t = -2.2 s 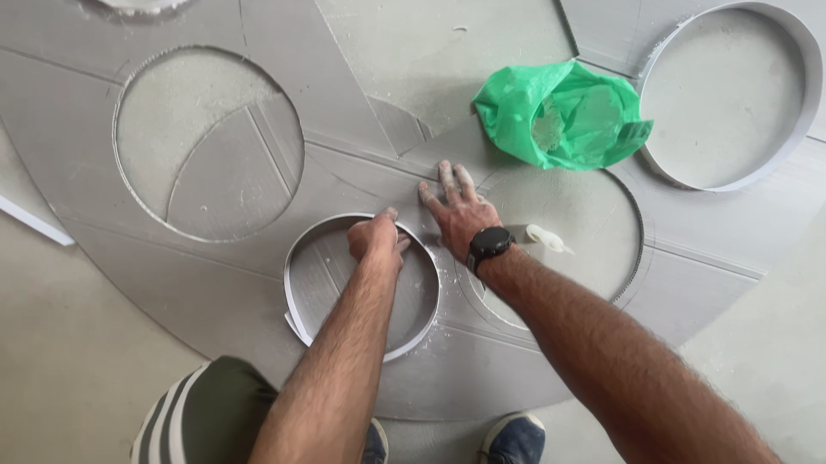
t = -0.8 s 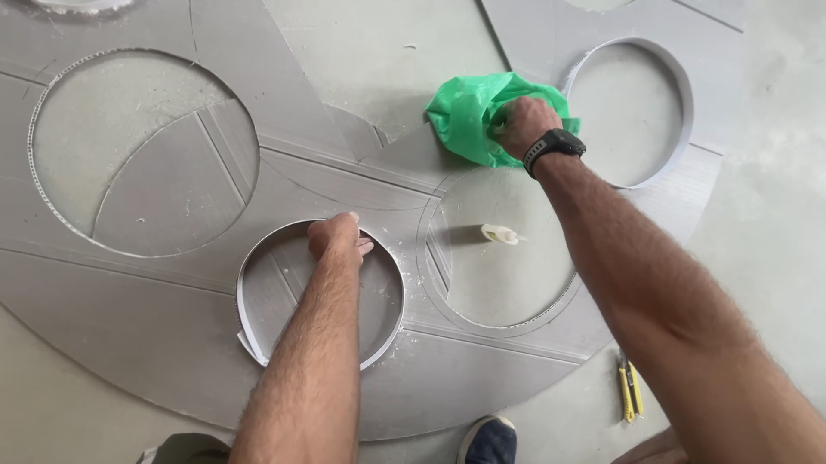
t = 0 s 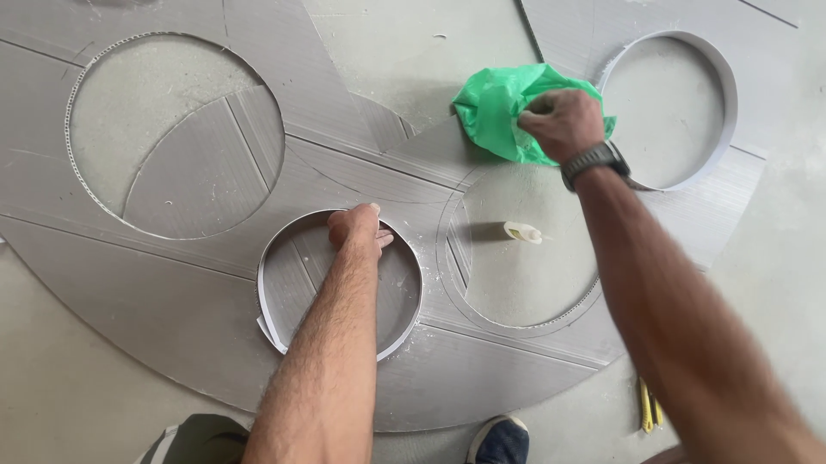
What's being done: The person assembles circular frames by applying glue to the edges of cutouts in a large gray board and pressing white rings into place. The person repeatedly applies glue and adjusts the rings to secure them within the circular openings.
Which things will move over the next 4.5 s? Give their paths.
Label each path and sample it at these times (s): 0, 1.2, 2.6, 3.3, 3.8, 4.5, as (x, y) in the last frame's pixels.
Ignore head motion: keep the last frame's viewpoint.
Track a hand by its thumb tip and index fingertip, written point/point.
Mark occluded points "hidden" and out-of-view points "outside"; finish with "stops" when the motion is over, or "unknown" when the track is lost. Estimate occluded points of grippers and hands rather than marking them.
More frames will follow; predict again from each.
small white glue bottle: (521, 232) (521, 232) (521, 232) (521, 232) (521, 232) (475, 224)
right hand: (516, 119)/(517, 117) (406, 224)/(388, 226) (415, 232)/(390, 226) (405, 219)/(379, 218) (466, 254)/(475, 256) (483, 231)/(485, 220)

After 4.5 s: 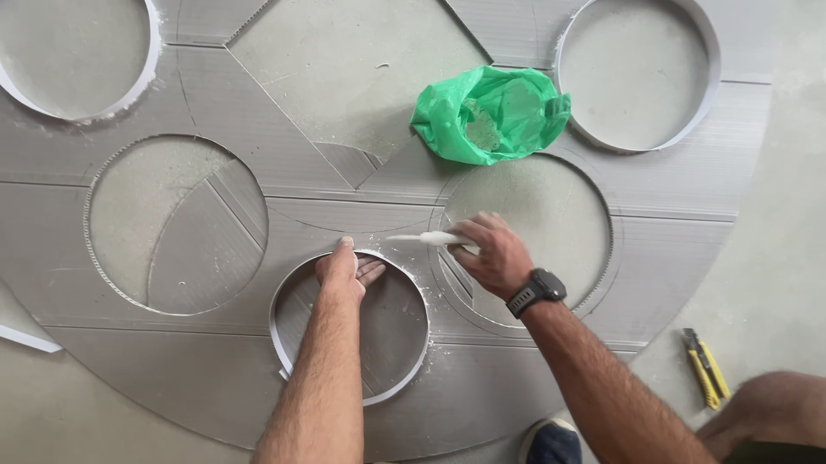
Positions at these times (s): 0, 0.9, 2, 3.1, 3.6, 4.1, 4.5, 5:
small white glue bottle: (445, 238) (406, 231) (400, 230) (389, 226) (401, 228) (408, 227) (409, 228) (480, 241)
right hand: (451, 245)/(450, 234) (423, 223)/(420, 230) (412, 221)/(414, 231) (405, 213)/(403, 226) (417, 221)/(414, 227) (423, 219)/(419, 227) (426, 224)/(420, 229) (474, 259)/(484, 236)

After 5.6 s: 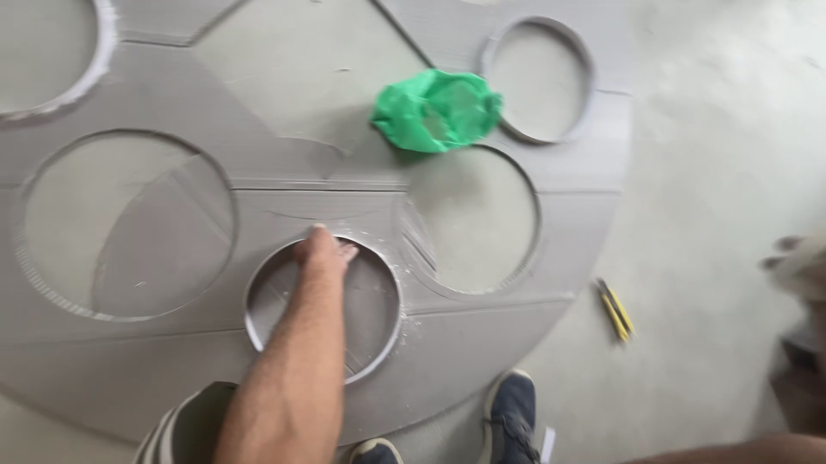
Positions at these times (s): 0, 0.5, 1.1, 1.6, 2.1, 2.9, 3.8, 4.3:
white plastic ring: (323, 309) (323, 308) (336, 315) (302, 311) (293, 309) (312, 305) (303, 310) (297, 304)
left hand: (319, 230)/(322, 239) (321, 231)/(325, 243) (326, 235)/(335, 253) (298, 231)/(322, 251) (257, 244)/(279, 242) (271, 236)/(284, 240) (262, 240)/(279, 244) (241, 238)/(262, 248)

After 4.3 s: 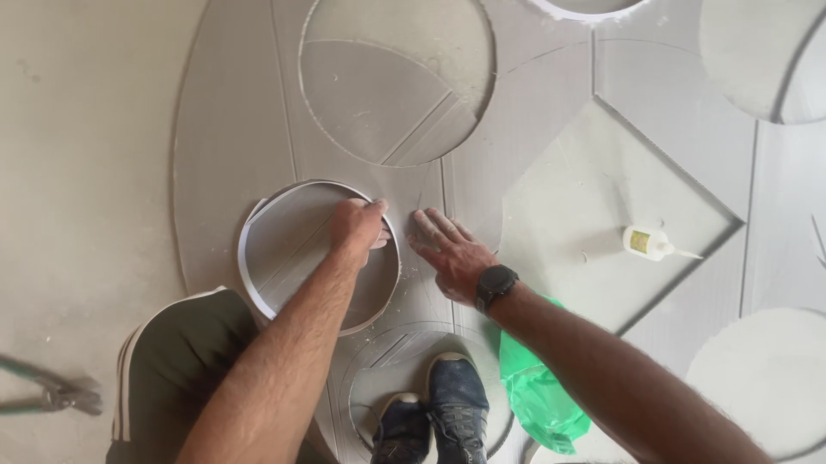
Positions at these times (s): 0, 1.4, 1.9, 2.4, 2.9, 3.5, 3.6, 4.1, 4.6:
green plastic bag: (542, 387) (547, 283) (546, 217) (553, 225) stops
right hand: (449, 268)/(412, 242) (580, 240)/(569, 224) (555, 231)/(563, 234) (547, 225)/(548, 222) (545, 226)/(550, 222) (538, 229)/(547, 229) (539, 228)/(547, 231) (549, 228)/(552, 226) (413, 220)/(412, 216)

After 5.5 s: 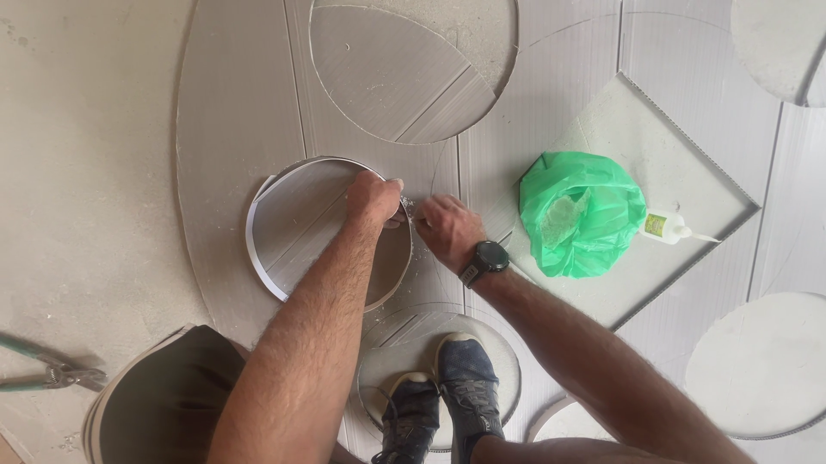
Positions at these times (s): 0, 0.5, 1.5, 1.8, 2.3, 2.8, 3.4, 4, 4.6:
small white glue bottle: (665, 227) (665, 227) (665, 227) (665, 227) (665, 227) (665, 227) (665, 227) (665, 227) (689, 229)
right hand: (419, 219)/(420, 217) (431, 231)/(413, 209) (417, 255)/(413, 218) (416, 249)/(413, 210) (408, 243)/(403, 200) (414, 238)/(409, 195) (415, 264)/(416, 219) (446, 246)/(447, 242) (651, 223)/(662, 229)

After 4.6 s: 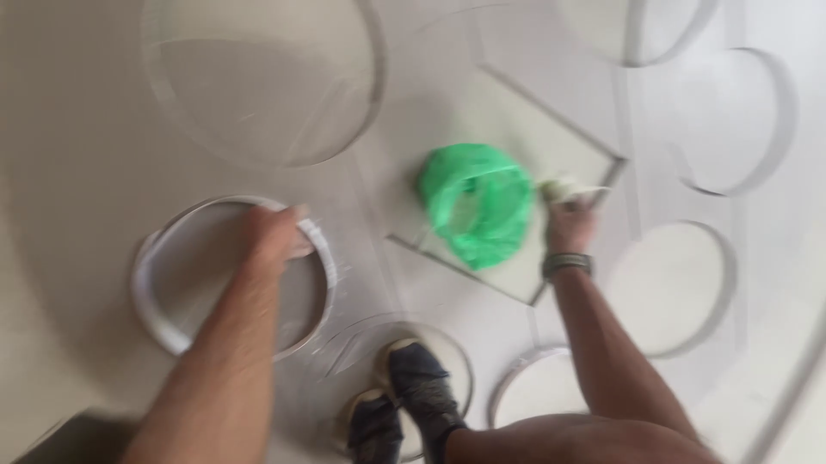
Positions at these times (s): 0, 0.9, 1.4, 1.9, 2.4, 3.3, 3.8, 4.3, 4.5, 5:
small white glue bottle: (563, 192) (373, 245) (365, 250) (365, 246) (360, 242) (358, 229) (368, 225) (389, 194) (370, 127) (321, 36)
right hand: (541, 191)/(551, 194) (376, 249)/(384, 237) (369, 251)/(371, 237) (367, 248)/(371, 236) (365, 242)/(368, 230) (362, 230)/(363, 219) (369, 229)/(376, 216) (394, 200)/(394, 181) (367, 137)/(396, 128) (334, 40)/(343, 28)

